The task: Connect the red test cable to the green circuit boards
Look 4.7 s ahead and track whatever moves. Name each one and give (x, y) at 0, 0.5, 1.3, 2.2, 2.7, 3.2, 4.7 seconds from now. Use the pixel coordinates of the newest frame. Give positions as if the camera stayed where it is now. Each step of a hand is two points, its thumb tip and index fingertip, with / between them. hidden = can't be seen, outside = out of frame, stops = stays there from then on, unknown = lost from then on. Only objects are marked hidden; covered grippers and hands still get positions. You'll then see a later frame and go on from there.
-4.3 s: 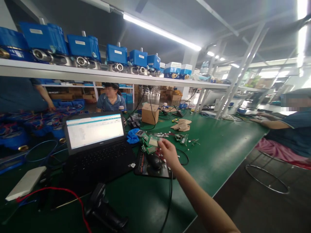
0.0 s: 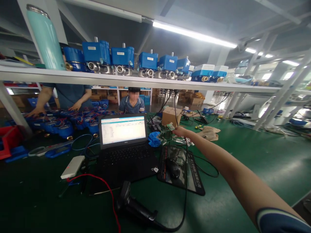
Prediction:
bunch of green circuit boards with wires: hidden (180, 111) (177, 124) (187, 130) (192, 133) hidden (188, 147)
small green circuit board with red lead: hidden hidden (164, 137) (157, 146) (153, 151) (153, 151) hidden

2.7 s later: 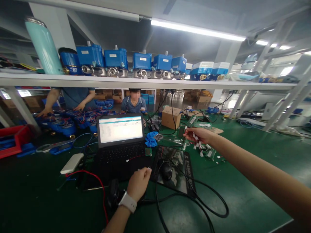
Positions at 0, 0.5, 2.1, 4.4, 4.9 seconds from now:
bunch of green circuit boards with wires: (187, 135) hidden (181, 148) (207, 153) (207, 153)
left hand: (150, 172)/(152, 178) (142, 153)/(139, 153) (180, 148)/(181, 142) unknown

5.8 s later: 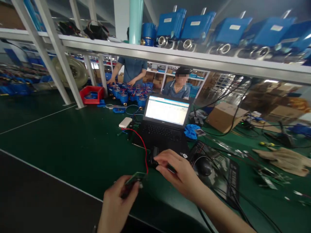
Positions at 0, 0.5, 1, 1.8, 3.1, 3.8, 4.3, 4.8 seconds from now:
green circuit board with display: (136, 179) (113, 174) (124, 171) (125, 172) stops
left hand: (137, 182)/(136, 181) (115, 171)/(117, 172) (123, 166)/(126, 167) (125, 168)/(128, 166) (126, 172)/(128, 168) stops
right hand: (154, 173)/(149, 167) (142, 163)/(141, 160) (142, 163)/(143, 160) (137, 171)/(137, 168) (136, 170)/(134, 169) stops

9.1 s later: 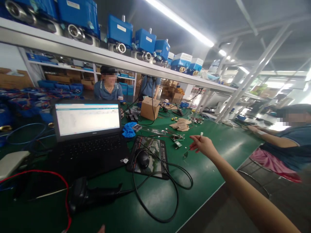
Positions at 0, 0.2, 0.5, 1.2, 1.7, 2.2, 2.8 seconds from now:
green circuit board with display: (186, 155) (153, 184) outside hidden outside outside outside
red test cable: (58, 176) (58, 176) (58, 176) (52, 174) (48, 184) (49, 188) (42, 193)
right hand: (191, 137)/(187, 138) (160, 153)/(156, 155) outside/(87, 225) (49, 231)/(61, 212) outside/(53, 231) outside outside

